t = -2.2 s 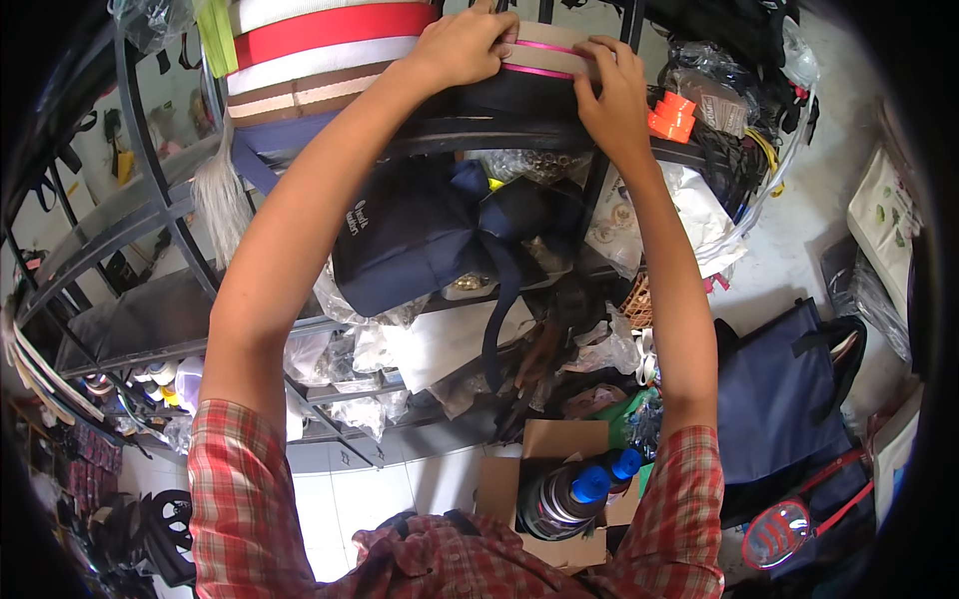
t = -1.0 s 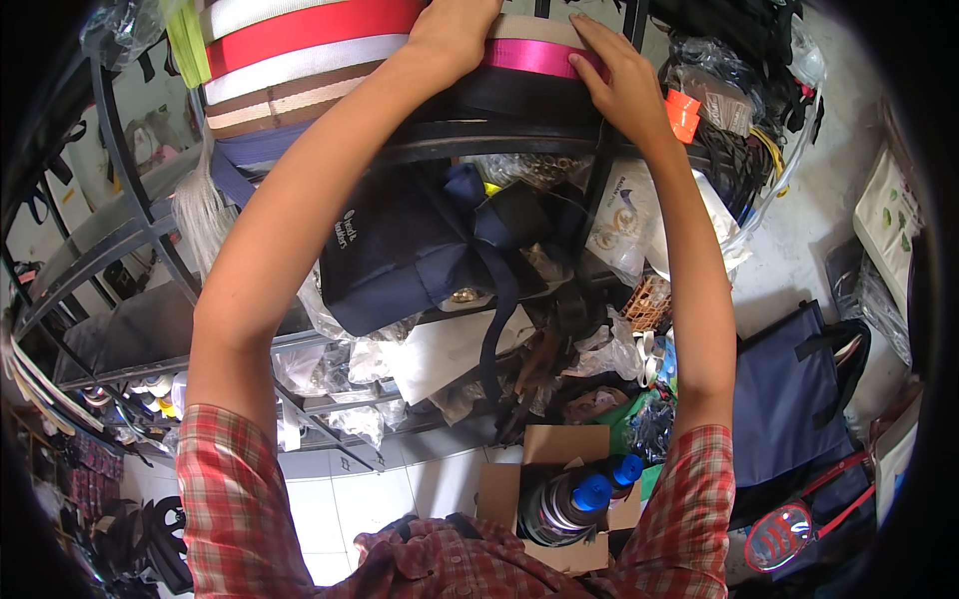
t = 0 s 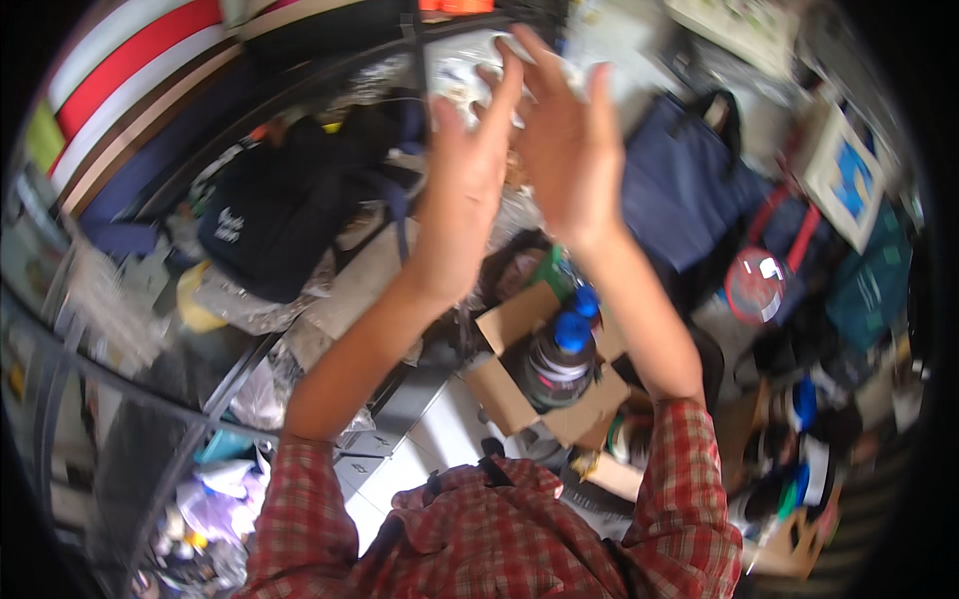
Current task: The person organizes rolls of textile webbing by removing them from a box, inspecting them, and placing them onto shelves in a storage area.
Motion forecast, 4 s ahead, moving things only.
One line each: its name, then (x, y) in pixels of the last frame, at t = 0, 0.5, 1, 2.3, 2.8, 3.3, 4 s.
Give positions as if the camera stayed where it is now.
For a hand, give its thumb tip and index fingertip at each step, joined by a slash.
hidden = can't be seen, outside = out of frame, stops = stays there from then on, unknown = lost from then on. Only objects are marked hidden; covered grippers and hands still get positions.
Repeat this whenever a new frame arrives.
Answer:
grey webbing roll: hidden hidden outside outside outside (699, 594) (703, 566)
left hand: (416, 104)/(518, 71) (660, 534)/(702, 425) outside outside outside (705, 587)/(711, 580) (709, 562)/(714, 552)
right hand: (609, 68)/(515, 39) (705, 446)/(699, 384) outside/(752, 592) outside outside outside outside

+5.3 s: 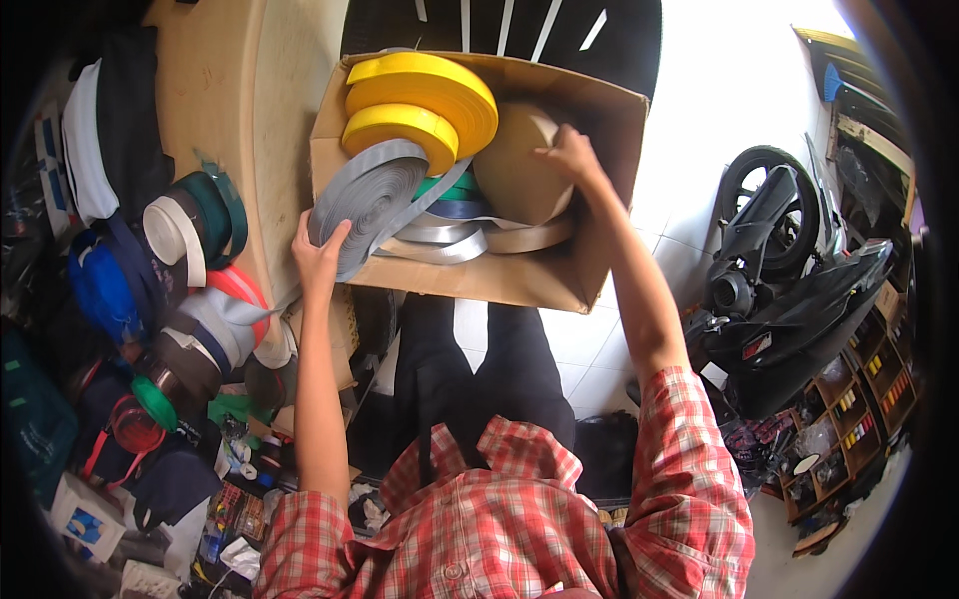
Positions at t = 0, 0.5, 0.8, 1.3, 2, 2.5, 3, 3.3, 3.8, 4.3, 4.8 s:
grey webbing roll: (366, 205) (368, 205) (369, 209) (330, 345) (333, 591) outside outside outside outside outside (239, 597)
tan webbing roll: (524, 162) (519, 159) (534, 150) (553, 209) hidden hidden hidden hidden hidden hidden hidden
left hand: (345, 220)/(329, 210) (351, 223)/(331, 209) (352, 224)/(332, 207) (296, 381)/(262, 338) (315, 593)/(292, 579) outside outside outside outside/(283, 587) outside/(263, 589) (284, 592)/(266, 549)
right hand: (531, 153)/(556, 140) (518, 152)/(551, 142) (558, 155)/(588, 142) (460, 301)/(477, 199) outside outside outside outside outside outside outside

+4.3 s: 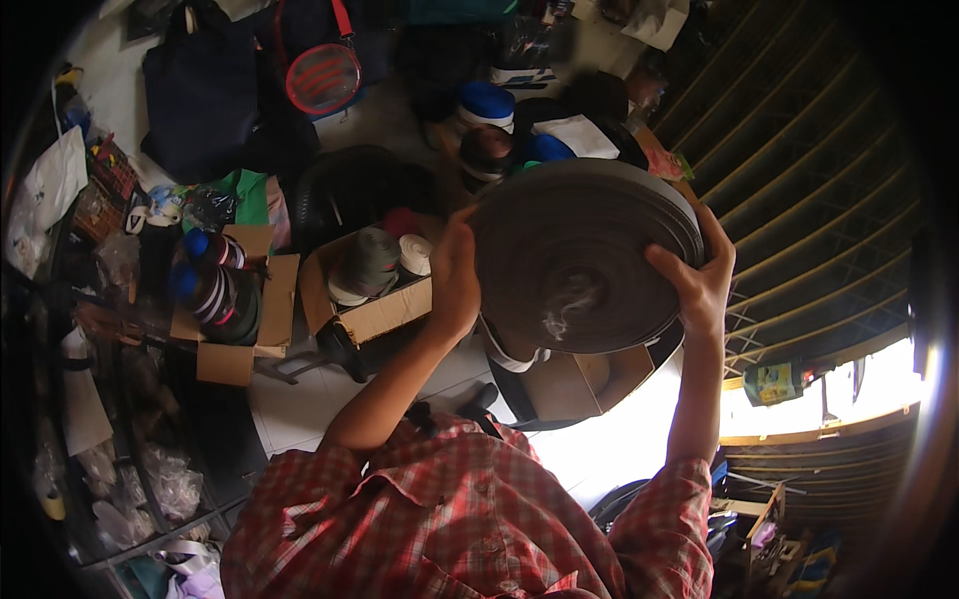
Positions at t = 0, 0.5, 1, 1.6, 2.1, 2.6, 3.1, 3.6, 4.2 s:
grey webbing roll: (584, 258) (519, 165) (415, 172) (177, 349) (37, 448) hidden hidden hidden hidden
left hand: (465, 222)/(494, 209) (386, 228)/(382, 222) (267, 272)/(301, 277) (213, 505)/(184, 462) (112, 543)/(88, 529) unknown
right hand: (649, 250)/(663, 207) (615, 189)/(623, 168) (491, 190)/(503, 140) (255, 235)/(238, 214) (86, 314)/(86, 319) unknown

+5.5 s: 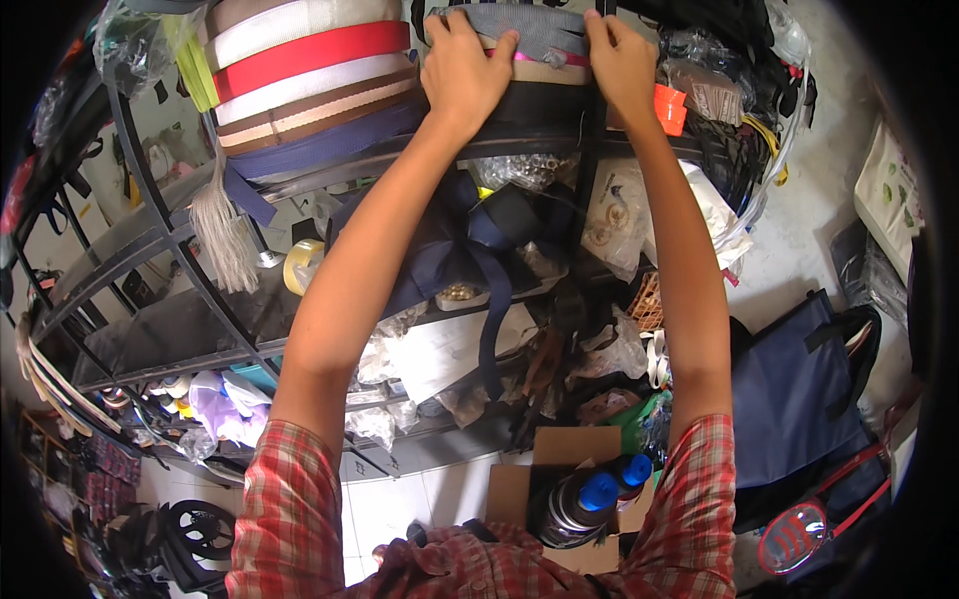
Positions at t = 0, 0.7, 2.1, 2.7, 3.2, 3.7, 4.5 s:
grey webbing roll: (527, 30) (504, 28) stops
left hand: (510, 36)/(456, 21) (466, 124)/(457, 97) outside unknown
right hand: (586, 13)/(596, 38) (561, 128)/(567, 143) unknown

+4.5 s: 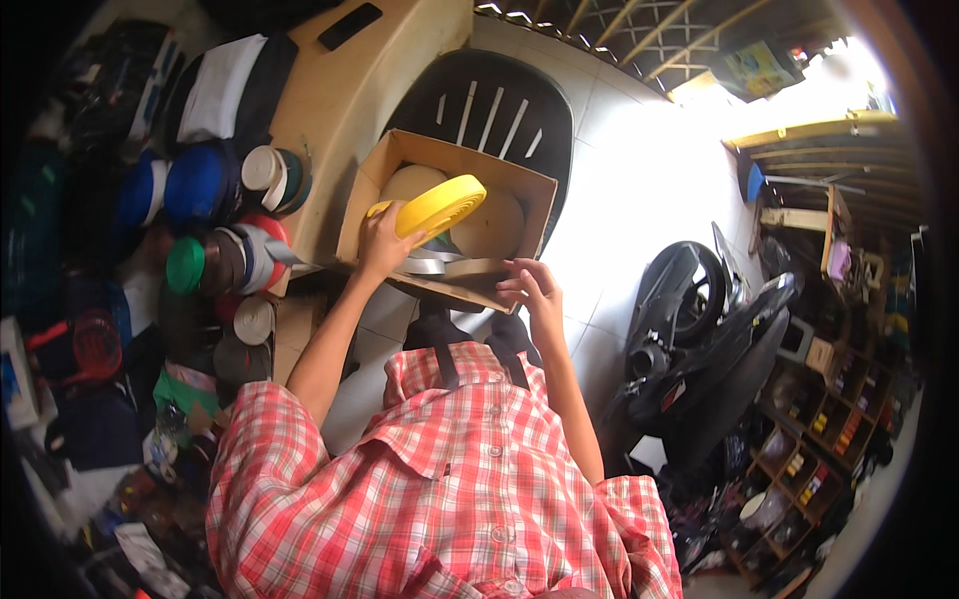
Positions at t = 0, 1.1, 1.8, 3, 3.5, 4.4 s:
large yellow webbing roll: (441, 208) (356, 463) (351, 590) outside outside outside
left hand: (423, 231)/(409, 209) (354, 536)/(321, 518) outside outside outside outside
right hand: (527, 272)/(517, 263) (420, 471)/(384, 434) (337, 596)/(320, 579) outside outside unknown

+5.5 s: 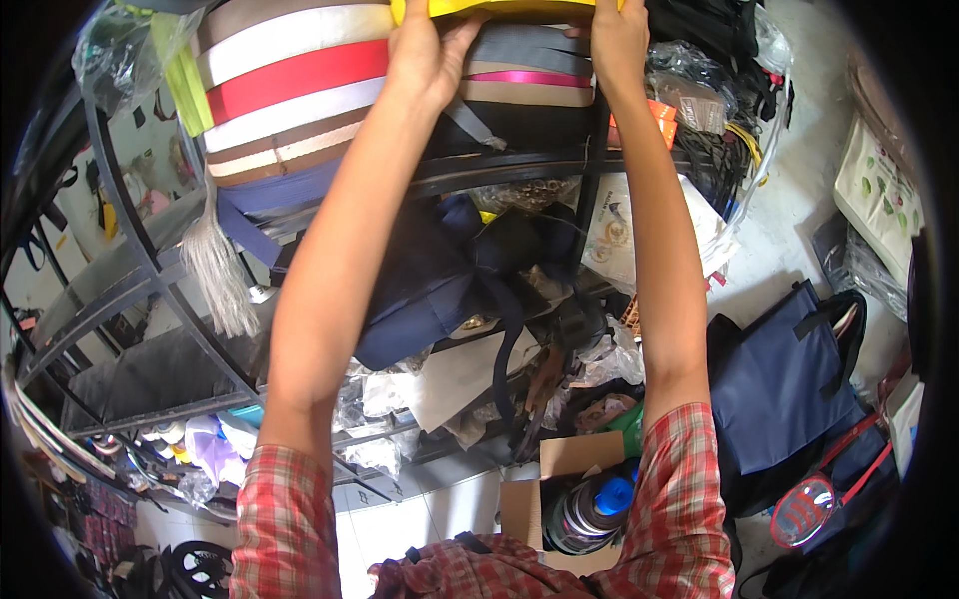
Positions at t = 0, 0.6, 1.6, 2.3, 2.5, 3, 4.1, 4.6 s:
large yellow webbing roll: (509, 7) (491, 8) (526, 14) (551, 25) (508, 25) hidden hidden hidden
left hand: outside outside/(446, 0) outside (322, 27)/outside (309, 150)/(298, 94) (357, 428)/(371, 419) unknown
right hand: outside (501, 3)/outside (427, 9)/(429, 3) (464, 25)/(456, 12) (451, 123)/(450, 76) (577, 531)/(604, 497) unknown

